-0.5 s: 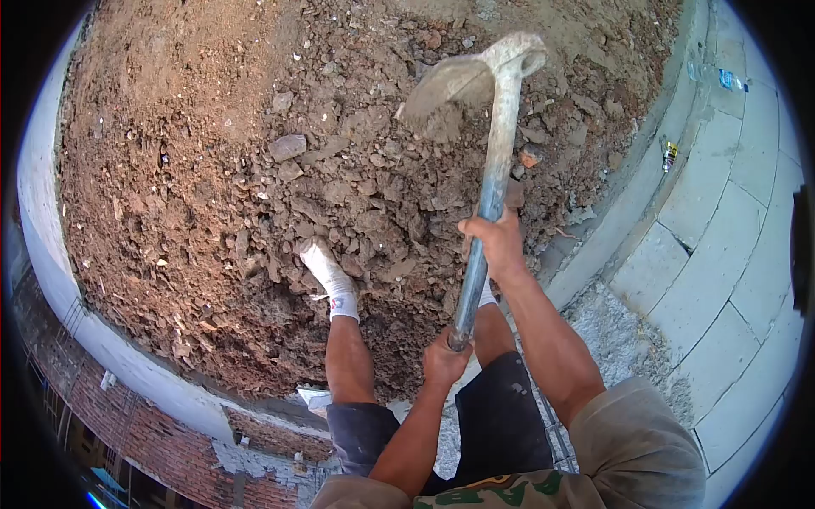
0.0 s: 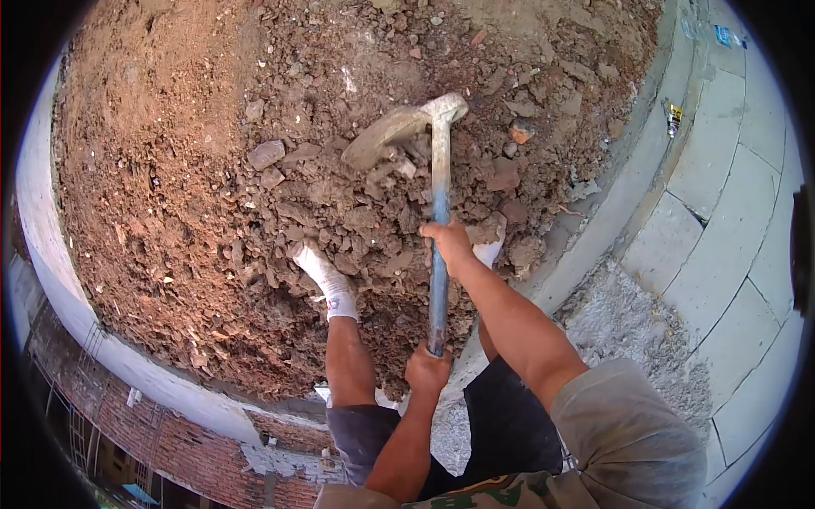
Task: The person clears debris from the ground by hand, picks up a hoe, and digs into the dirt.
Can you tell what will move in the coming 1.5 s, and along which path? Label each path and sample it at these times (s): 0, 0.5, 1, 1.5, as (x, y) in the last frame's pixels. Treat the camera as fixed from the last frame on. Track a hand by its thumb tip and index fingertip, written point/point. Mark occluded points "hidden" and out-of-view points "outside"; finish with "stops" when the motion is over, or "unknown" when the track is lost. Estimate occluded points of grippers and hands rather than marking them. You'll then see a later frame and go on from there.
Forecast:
hoe with blue metal handle: (441, 197) (553, 181) (629, 170) (615, 170)
left hand: (449, 350)/(433, 346) (504, 336)/(491, 332) (581, 287)/(560, 280) (566, 290)/(554, 283)
right hand: (422, 229)/(426, 230) (528, 228)/(533, 223) (609, 170)/(610, 175) (599, 175)/(599, 176)

